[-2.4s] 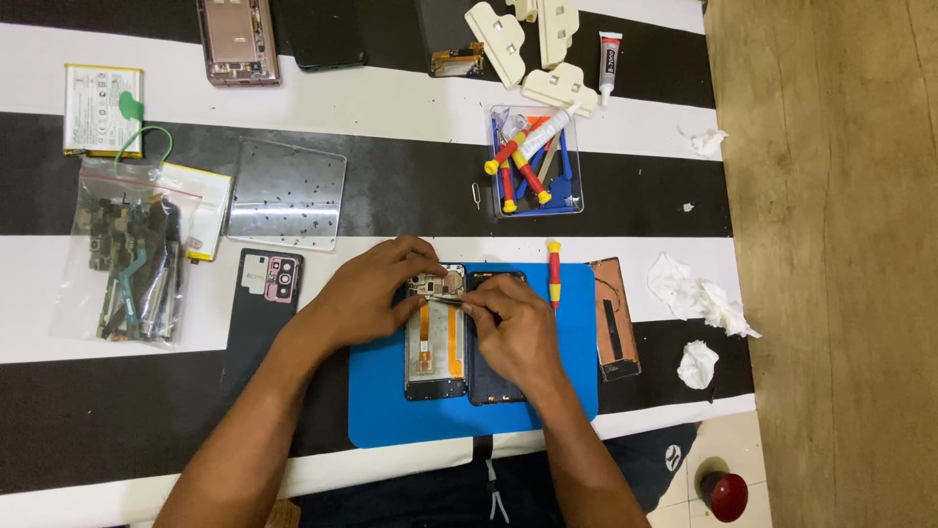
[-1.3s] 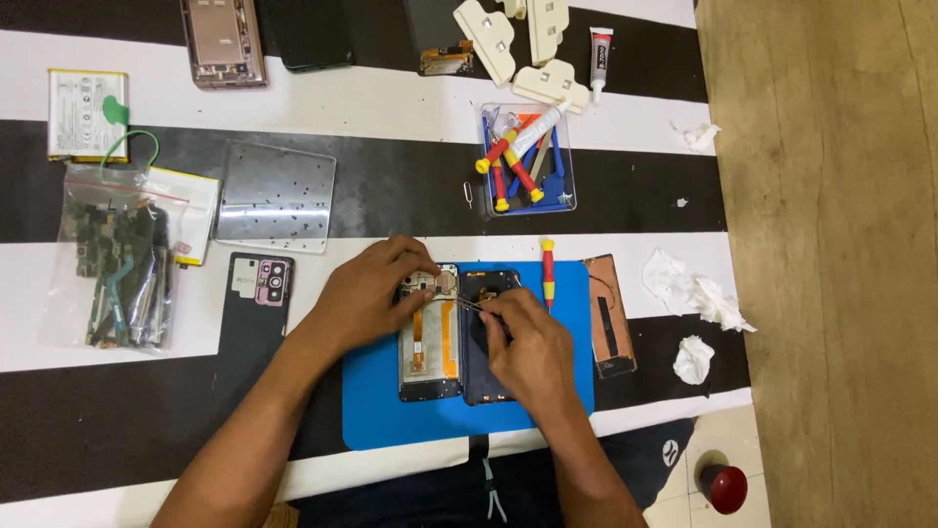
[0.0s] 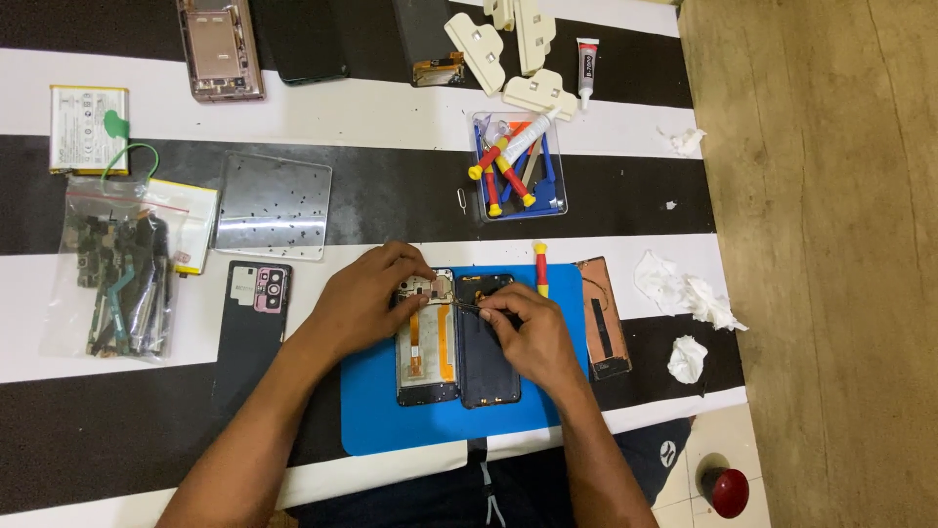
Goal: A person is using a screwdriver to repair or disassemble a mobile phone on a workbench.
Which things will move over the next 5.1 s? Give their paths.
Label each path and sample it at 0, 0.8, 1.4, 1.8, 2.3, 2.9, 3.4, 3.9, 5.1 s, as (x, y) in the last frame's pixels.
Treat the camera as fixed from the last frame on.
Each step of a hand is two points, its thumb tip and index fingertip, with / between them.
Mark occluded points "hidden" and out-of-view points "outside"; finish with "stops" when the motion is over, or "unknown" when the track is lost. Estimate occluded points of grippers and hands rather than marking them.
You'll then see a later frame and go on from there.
metal tweezers: (475, 307) (469, 301) (470, 300) (502, 279) (508, 249) (483, 247) (556, 278) (558, 279) (563, 288)
left hand: (425, 298)/(429, 278) (424, 298)/(428, 276) (424, 298)/(428, 278) (424, 299)/(428, 278) (423, 300)/(426, 277) (424, 300)/(427, 277) (425, 300)/(427, 278) (425, 299)/(429, 278) (469, 293)/(468, 282)
right hand: (486, 307)/(478, 306) (491, 293)/(480, 300) (488, 291)/(481, 301) (510, 272)/(504, 280) (516, 238)/(507, 248) (490, 239)/(485, 247) (562, 272)/(556, 278) (563, 275)/(559, 282) (572, 290)/(562, 285)

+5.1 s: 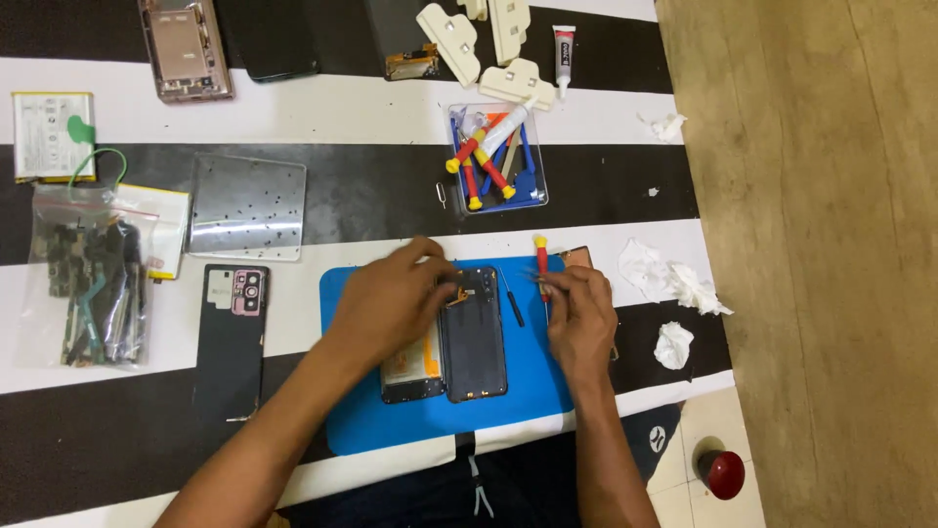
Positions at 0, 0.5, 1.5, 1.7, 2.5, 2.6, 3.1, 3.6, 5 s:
metal tweezers: (545, 280) (554, 276) (567, 284) (545, 295) (419, 300) (419, 301) (418, 297) (422, 296) (522, 317)
left hand: (450, 289)/(449, 278) (521, 262)/(518, 260) (503, 260)/(508, 255) (438, 258)/(443, 251) (394, 282)/(396, 265) (393, 282)/(395, 265) (394, 290)/(396, 266) (395, 295)/(396, 267) (382, 292)/(400, 265)
right hand: (554, 282)/(544, 277) (561, 278)/(559, 273) (572, 289)/(574, 283) (547, 297)/(543, 285) (430, 303)/(422, 303) (431, 302)/(422, 302) (428, 295)/(420, 299) (432, 298)/(423, 297) (537, 280)/(557, 245)

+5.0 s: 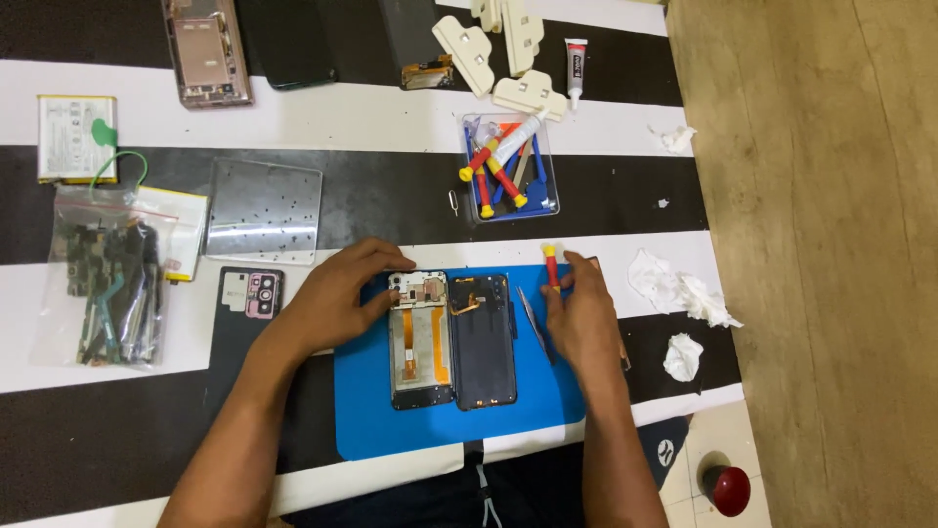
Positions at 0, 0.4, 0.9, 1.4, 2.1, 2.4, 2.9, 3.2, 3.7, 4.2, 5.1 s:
red and yellow screwdriver: (553, 277) (498, 270) (457, 276) (445, 276) (442, 282) (442, 281) (430, 291) (428, 289) (420, 292) (417, 292) (385, 257)
left hand: (394, 297)/(412, 270) (395, 297)/(412, 264) (402, 301)/(410, 270) (401, 302)/(409, 272) (401, 301)/(410, 271) (402, 302)/(409, 270) (401, 302)/(409, 270) (400, 303)/(410, 273) (415, 288)/(436, 283) (419, 290)/(434, 276) (395, 262)/(398, 253)
right hand: (547, 288)/(568, 254) (495, 286)/(539, 230) (447, 292)/(481, 256) (438, 291)/(468, 249) (434, 294)/(462, 258) (434, 291)/(463, 257) (416, 310)/(440, 280) (416, 309)/(435, 279) (411, 306)/(414, 285) (420, 306)/(412, 283) (525, 315)/(533, 307)

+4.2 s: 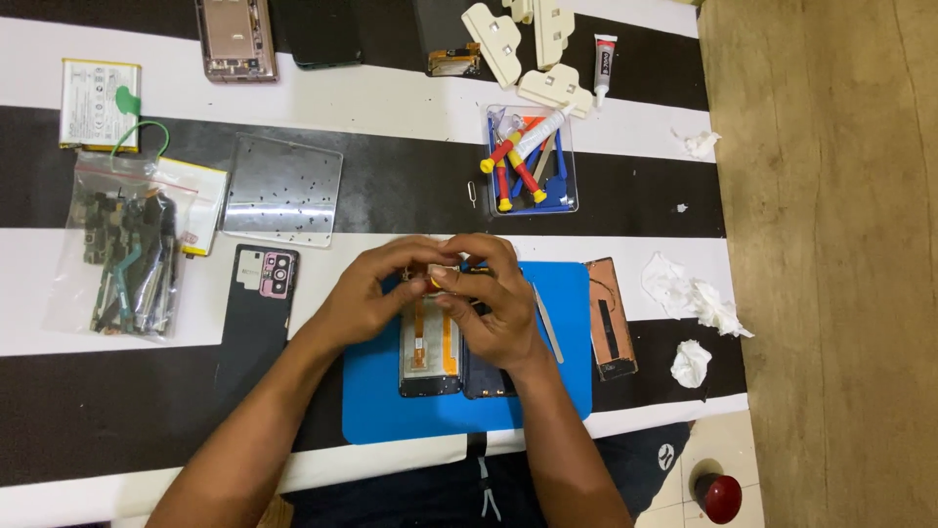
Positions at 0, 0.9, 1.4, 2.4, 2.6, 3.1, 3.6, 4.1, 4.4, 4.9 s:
metal tweezers: (548, 324) (543, 310) (451, 312) (449, 309) (446, 311) (447, 313) (449, 313) (447, 312) (447, 310) (482, 302)
red and yellow screwdriver: (434, 282) (402, 245) (388, 232) stops
left hand: (436, 280)/(451, 266) (412, 250)/(415, 241) (395, 233)/(401, 223) (401, 234)/(408, 224) stops
right hand: (436, 296)/(431, 272) (536, 312)/(545, 305) (448, 314)/(446, 305) (451, 308)/(443, 306) (450, 312)/(442, 309) (447, 313)/(441, 308) (450, 309)/(445, 306) (448, 310)/(441, 308) (450, 311)/(441, 309) (485, 307)/(478, 301)

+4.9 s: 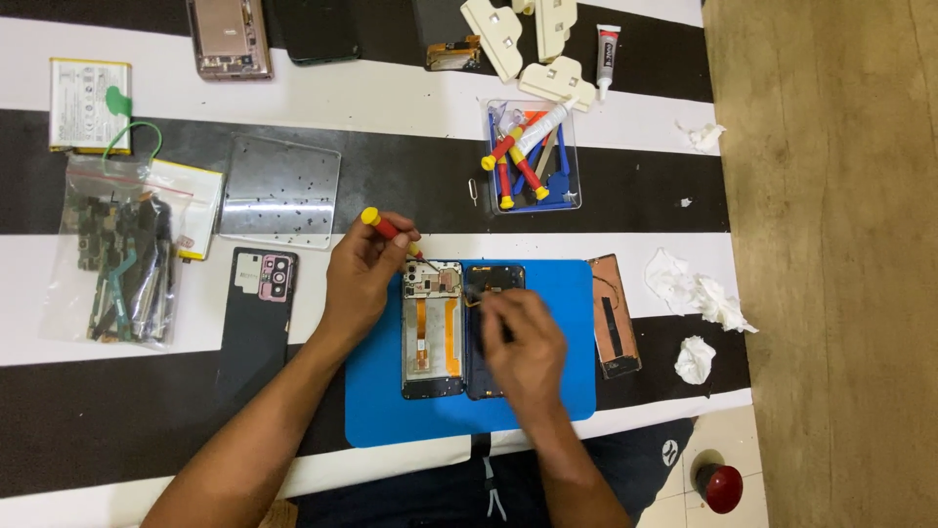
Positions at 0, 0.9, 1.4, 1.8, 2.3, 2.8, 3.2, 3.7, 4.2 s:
metal tweezers: (485, 302) (566, 297) (577, 298) (585, 299) (572, 291) (563, 279) (579, 277) (583, 282) (486, 310)
right hand: (488, 306)/(480, 301) (561, 295)/(562, 288) (568, 301)/(552, 287) (586, 318)/(555, 283) (545, 296)/(535, 294) (534, 286)/(532, 292) (554, 277)/(554, 284) (581, 286)/(570, 261) (490, 317)/(482, 300)

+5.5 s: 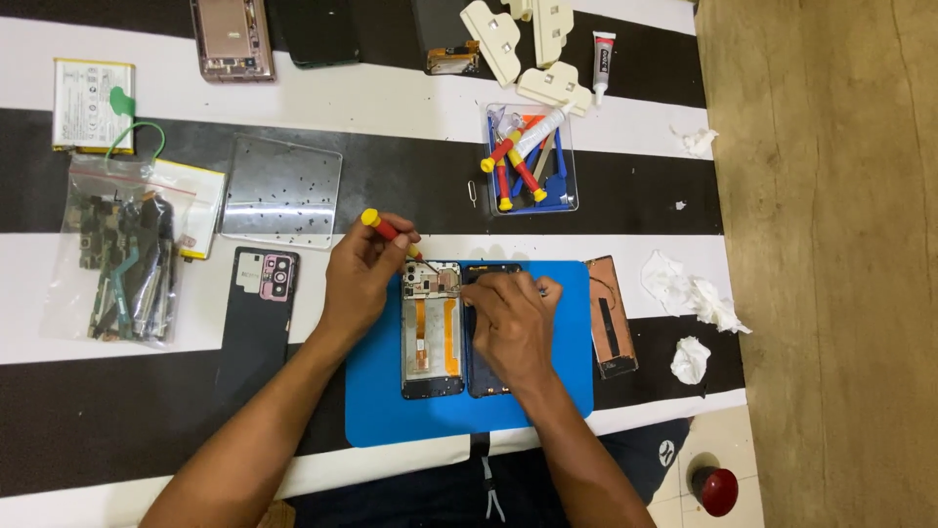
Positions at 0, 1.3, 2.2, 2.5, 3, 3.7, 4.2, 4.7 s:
metal tweezers: (467, 295) (464, 293) (468, 297) (506, 290) (467, 299) (473, 300) (478, 299) (472, 293)
right hand: (483, 286)/(461, 295) (479, 287)/(462, 289) (481, 288)/(464, 295) (513, 282)/(503, 285) (474, 292)/(463, 301) (473, 296)/(471, 300) (475, 287)/(473, 297) (469, 292)/(469, 298)

